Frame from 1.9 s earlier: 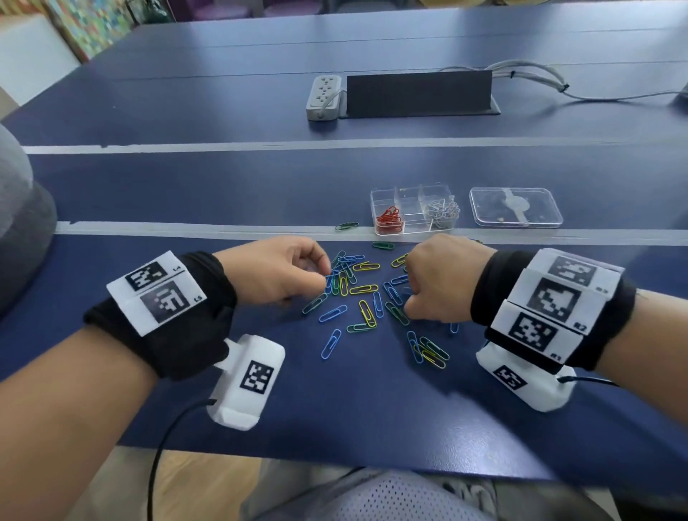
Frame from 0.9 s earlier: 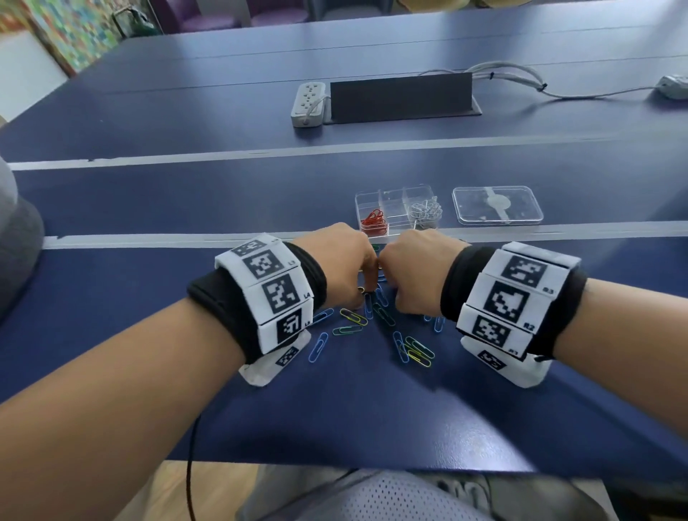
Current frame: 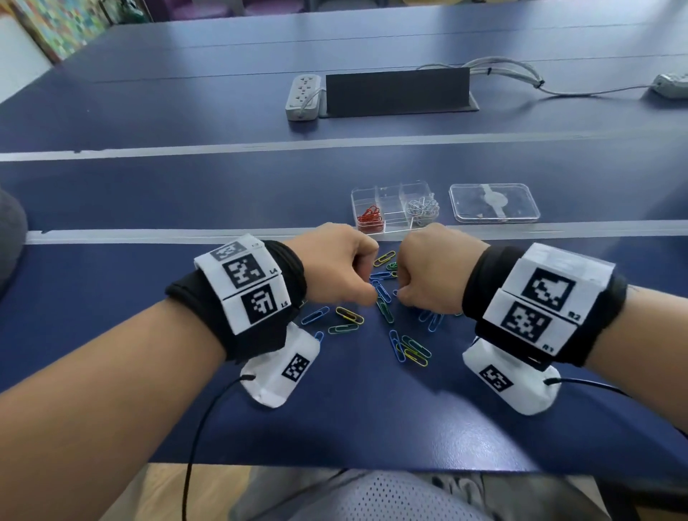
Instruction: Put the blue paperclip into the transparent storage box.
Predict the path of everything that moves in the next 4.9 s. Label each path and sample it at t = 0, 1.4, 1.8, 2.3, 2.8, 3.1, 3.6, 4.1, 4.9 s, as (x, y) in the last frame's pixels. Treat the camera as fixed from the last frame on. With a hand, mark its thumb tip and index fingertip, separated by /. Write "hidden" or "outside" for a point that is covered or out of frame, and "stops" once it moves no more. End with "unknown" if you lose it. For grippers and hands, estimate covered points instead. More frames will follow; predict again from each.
bunch of blue paperclips: hidden (419, 278) (487, 263) (447, 219) (414, 182) (391, 185) (390, 200) stops
left hand: (368, 295)/(358, 283) (383, 291)/(393, 286) (375, 296)/(372, 291) (375, 253)/(372, 243) (365, 188)/(372, 186) (384, 178)/(377, 190) (380, 165)/(381, 179) (371, 164)/(382, 170) (395, 257)/(395, 251)
right hand: (389, 287)/(400, 279) (424, 284)/(427, 282) (445, 239)/(472, 249) (429, 274)/(445, 284) (389, 174)/(399, 176) (386, 168)/(391, 178) (389, 163)/(391, 176) (415, 163)/(392, 172) (449, 246)/(447, 256)

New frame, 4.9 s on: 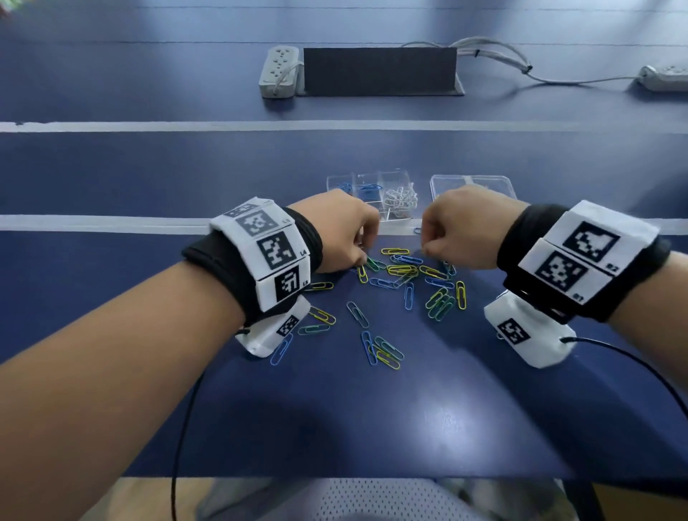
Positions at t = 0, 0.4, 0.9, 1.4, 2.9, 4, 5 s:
left hand: (371, 253)/(371, 246) (353, 273)/(360, 261) (354, 270)/(363, 274) (339, 256)/(357, 258) (318, 241)/(337, 246) (272, 269)/(282, 263) (296, 197)/(324, 188)
right hand: (426, 242)/(424, 253) (402, 252)/(412, 257) (421, 263)/(413, 279) (400, 299)/(401, 296) (364, 297)/(388, 292) (301, 251)/(303, 251) (344, 158)/(362, 178)

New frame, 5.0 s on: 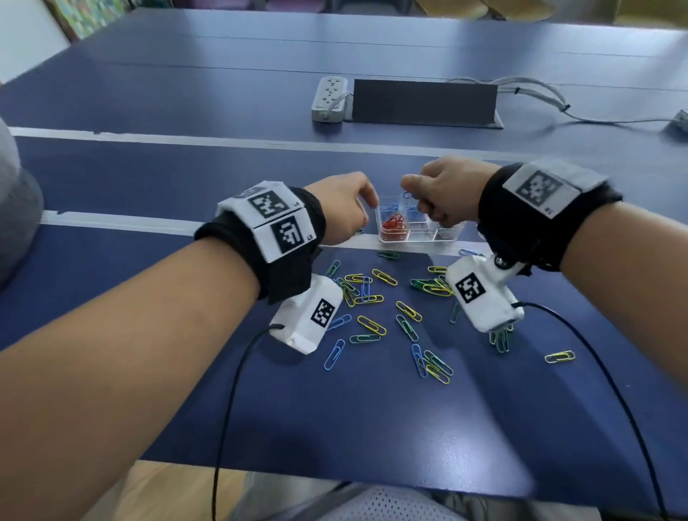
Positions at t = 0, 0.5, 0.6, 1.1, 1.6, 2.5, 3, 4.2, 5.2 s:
left hand: (353, 214)/(378, 206) (384, 192)/(406, 167) (382, 195)/(403, 169) (395, 198)/(416, 175) (454, 259)/(455, 264) (487, 260)/(481, 262) (483, 269)/(483, 259) (502, 299)/(496, 299) (390, 188)/(413, 184)
right hand: (399, 180)/(417, 199) (416, 198)/(411, 190) (414, 199)/(410, 187) (448, 199)/(427, 204) (491, 258)/(487, 254) (514, 264)/(520, 275) (523, 275)/(526, 283) (522, 281)/(537, 282) (410, 193)/(414, 184)

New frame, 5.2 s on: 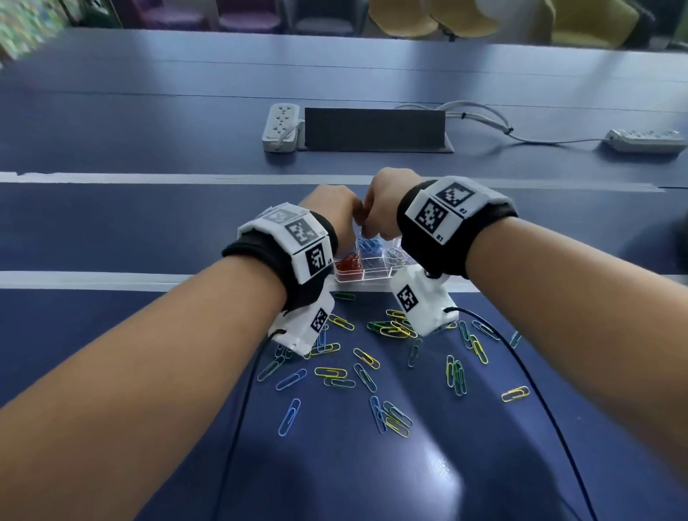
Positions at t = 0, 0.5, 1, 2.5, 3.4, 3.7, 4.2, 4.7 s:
blue paperclip: (291, 379) (291, 379) (291, 379) (291, 379) (299, 375) (299, 381) (298, 329) (297, 279)
left hand: (343, 227)/(366, 220) (333, 232)/(349, 228) (307, 318)/(297, 315) (288, 355)/(277, 347) (298, 369)/(298, 370) (292, 379)/(295, 380) (283, 317)/(304, 320) (287, 281)/(316, 281)
right hand: (364, 231)/(367, 220) (369, 247)/(377, 249) (373, 249)/(378, 245) (368, 369)/(342, 377) (346, 410)/(338, 407) (302, 411)/(256, 420) (292, 409)/(291, 426) (310, 389)/(301, 400)

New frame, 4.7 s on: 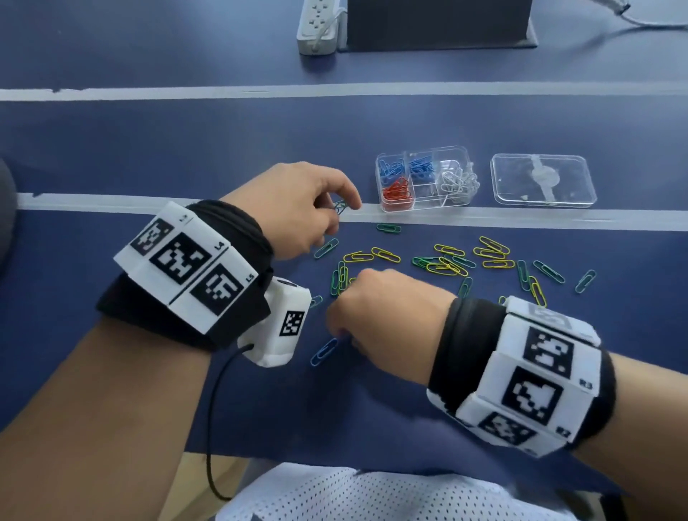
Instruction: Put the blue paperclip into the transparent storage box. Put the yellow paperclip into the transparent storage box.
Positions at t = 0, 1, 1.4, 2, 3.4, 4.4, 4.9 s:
blue paperclip: (325, 351) (438, 134) hidden hidden hidden hidden hidden
blue paperclip: (340, 207) (405, 141) hidden hidden hidden hidden hidden
bunch of yellow paperclips: hidden (445, 267) (445, 267) (445, 267) (445, 267) (450, 237) (487, 237)
left hand: (329, 209)/(361, 210) (394, 146)/(419, 133) (390, 152)/(417, 134) (393, 148)/(413, 139) (386, 240)/(400, 240) (428, 264)/(433, 255) (424, 257)/(438, 251)
right hand: (353, 320)/(344, 330) (441, 136)/(424, 132) (423, 150)/(408, 147) (432, 153)/(410, 165) (476, 216)/(451, 225) (456, 237)/(447, 243) (483, 218)/(467, 229)

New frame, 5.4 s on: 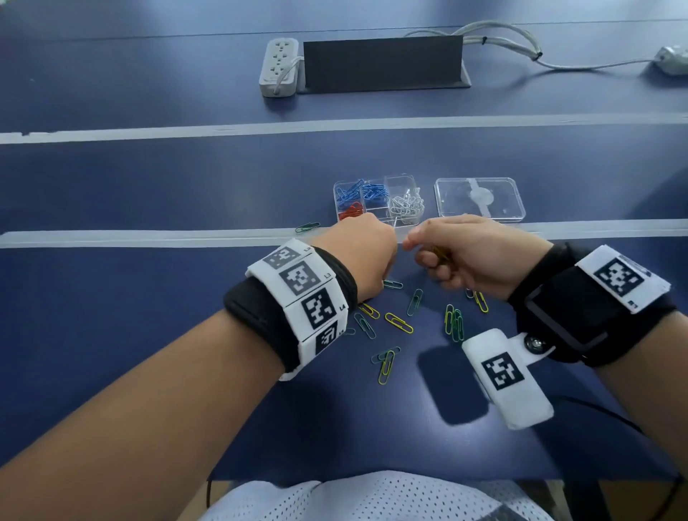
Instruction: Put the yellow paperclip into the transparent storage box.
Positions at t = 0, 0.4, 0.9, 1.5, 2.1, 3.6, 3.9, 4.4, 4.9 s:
bunch of yellow paperclips: (441, 256) (431, 275) (418, 299) (409, 240) (401, 190) stops
left hand: (384, 266)/(387, 267) (388, 286)/(384, 280) (387, 271)/(390, 271) (416, 270)/(425, 276) (416, 286)/(417, 287) (405, 227)/(412, 219) (420, 297)/(428, 289) (440, 312)/(447, 303) (426, 299)/(423, 295)
right hand: (405, 234)/(402, 248) (408, 272)/(414, 281) (398, 315)/(412, 319) (406, 156)/(394, 162) (421, 178)/(406, 181) (451, 326)/(444, 316) (452, 325)/(449, 323) (465, 319)/(438, 320) (481, 322)/(460, 321)

